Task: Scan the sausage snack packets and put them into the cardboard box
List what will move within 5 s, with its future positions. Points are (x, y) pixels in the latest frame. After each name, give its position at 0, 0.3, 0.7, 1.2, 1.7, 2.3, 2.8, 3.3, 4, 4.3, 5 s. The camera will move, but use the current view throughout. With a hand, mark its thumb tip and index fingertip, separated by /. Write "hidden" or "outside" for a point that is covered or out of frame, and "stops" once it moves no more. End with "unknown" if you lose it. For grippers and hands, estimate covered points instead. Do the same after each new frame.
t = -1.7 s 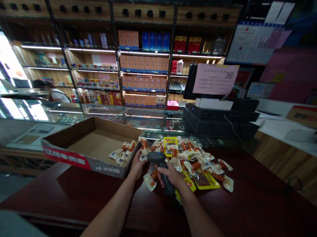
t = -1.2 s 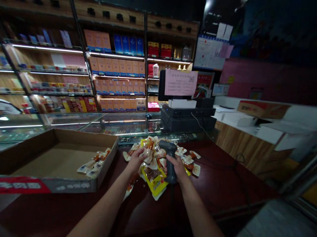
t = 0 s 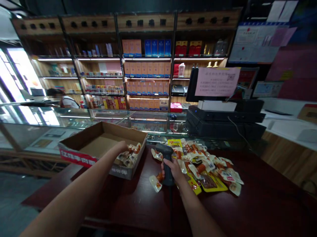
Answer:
dark gray handheld barcode scanner: (167, 162) (168, 164) (168, 164) (167, 165) (168, 165) (173, 161) (224, 166) (209, 164) (167, 163) (167, 165) (165, 168)
sausage snack packet: hidden (132, 148) (129, 142) (136, 142) (137, 141) (142, 138) (196, 145) hidden hidden hidden hidden
sausage snack packet: hidden hidden hidden hidden hidden hidden hidden hidden (139, 150) (138, 148) (137, 142)
left hand: (130, 145)/(127, 143) (134, 142)/(131, 143) (132, 145)/(129, 142) (141, 143)/(140, 140) (143, 143)/(139, 140) (151, 141)/(146, 137) (193, 151)/(191, 146) (174, 146)/(174, 143) (139, 157)/(137, 155) unknown
right hand: (163, 158)/(163, 160) (164, 161)/(164, 162) (164, 161)/(163, 161) (164, 164)/(161, 161) (164, 164)/(162, 165) (171, 158)/(169, 159) (219, 160)/(216, 167) (205, 161)/(203, 165) (163, 161)/(162, 161) (163, 163)/(161, 162) (163, 168)/(159, 165)

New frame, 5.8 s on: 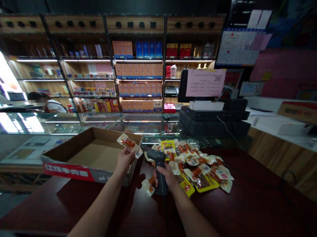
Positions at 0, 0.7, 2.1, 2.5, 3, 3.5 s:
dark gray handheld barcode scanner: (160, 168) (213, 164) (160, 168) (158, 169) stops
sausage snack packet: (130, 145) (190, 144) hidden hidden hidden hidden
sausage snack packet: hidden (133, 164) hidden (120, 143) (124, 147) (126, 147)
left hand: (136, 150)/(131, 152) (191, 150)/(185, 149) unknown
right hand: (157, 166)/(154, 166) (211, 161)/(208, 167) (156, 166)/(154, 164) (155, 168)/(152, 166) (155, 171)/(152, 169) (155, 171)/(151, 169)

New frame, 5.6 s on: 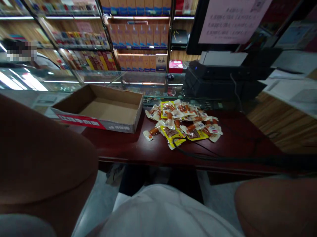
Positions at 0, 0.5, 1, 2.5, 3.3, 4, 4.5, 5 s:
dark gray handheld barcode scanner: hidden hidden hidden (177, 141) (170, 126) (158, 115) (187, 115) (186, 116)
sausage snack packet: (154, 132) (154, 132) (154, 132) (156, 130) (141, 115) (133, 117) stops

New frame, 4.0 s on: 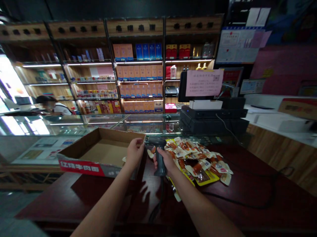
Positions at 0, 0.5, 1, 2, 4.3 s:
dark gray handheld barcode scanner: (160, 154) (188, 152) (187, 154) (181, 159) (183, 156)
sausage snack packet: hidden (171, 144) (170, 143) (154, 150) (111, 159)
left hand: (143, 143)/(142, 140) (170, 141)/(165, 140) (169, 140)/(166, 141) (150, 150)/(149, 150) (165, 151)/(163, 150)
right hand: (157, 146)/(155, 150) (188, 150)/(183, 153) (187, 150)/(180, 153) (178, 155)/(177, 159) (181, 153)/(179, 154)

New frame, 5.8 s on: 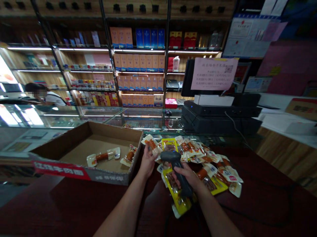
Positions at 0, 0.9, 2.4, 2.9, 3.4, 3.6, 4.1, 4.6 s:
dark gray handheld barcode scanner: (178, 169) (157, 161) (181, 166) (181, 166) (181, 166) (181, 163) (148, 157) (162, 160)
sausage snack packet: (153, 146) (120, 155) (124, 157) (124, 157) (124, 157) (124, 157) hidden hidden
yellow snack packet: (169, 146) (169, 146) (158, 141) (159, 141) (160, 142) (159, 138) (123, 145) (117, 146)
left hand: (158, 154)/(149, 142) (119, 144)/(114, 136) (155, 149)/(153, 151) unknown
right hand: (174, 167)/(172, 167) (152, 158)/(150, 159) (178, 164)/(176, 164) (177, 164)/(177, 165) (178, 163)/(175, 162) (177, 158)/(175, 161) (142, 154)/(141, 154) (157, 156)/(156, 157)

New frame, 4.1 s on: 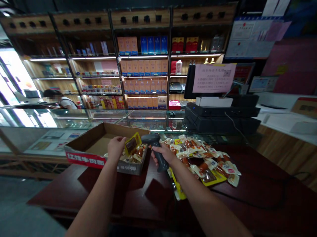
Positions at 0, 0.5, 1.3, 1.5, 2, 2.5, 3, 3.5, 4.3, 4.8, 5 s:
dark gray handheld barcode scanner: (157, 149) (169, 153) (186, 158) (186, 158) (187, 157) (186, 157) (186, 157) (170, 146) (181, 152) (182, 156) (180, 161)
sausage snack packet: hidden (158, 150) (162, 147) (160, 147) (161, 145) (160, 146) (160, 145) (133, 136) (129, 149) stops
left hand: (126, 138)/(125, 139) (148, 143)/(148, 142) (157, 147)/(157, 148) (154, 147)/(153, 148) (153, 146)/(152, 147) (154, 146)/(153, 148) (154, 146)/(154, 147) (126, 138)/(124, 135) (158, 152)/(156, 150) (160, 152)/(158, 155) (156, 149)/(155, 151)
right hand: (152, 147)/(151, 148) (164, 149)/(163, 151) (183, 153)/(182, 156) (182, 155)/(182, 156) (184, 155)/(183, 156) (182, 156)/(182, 157) (183, 154)/(182, 156) (166, 141)/(164, 142) (177, 147)/(177, 149) (179, 153)/(178, 155) (177, 156)/(176, 158)

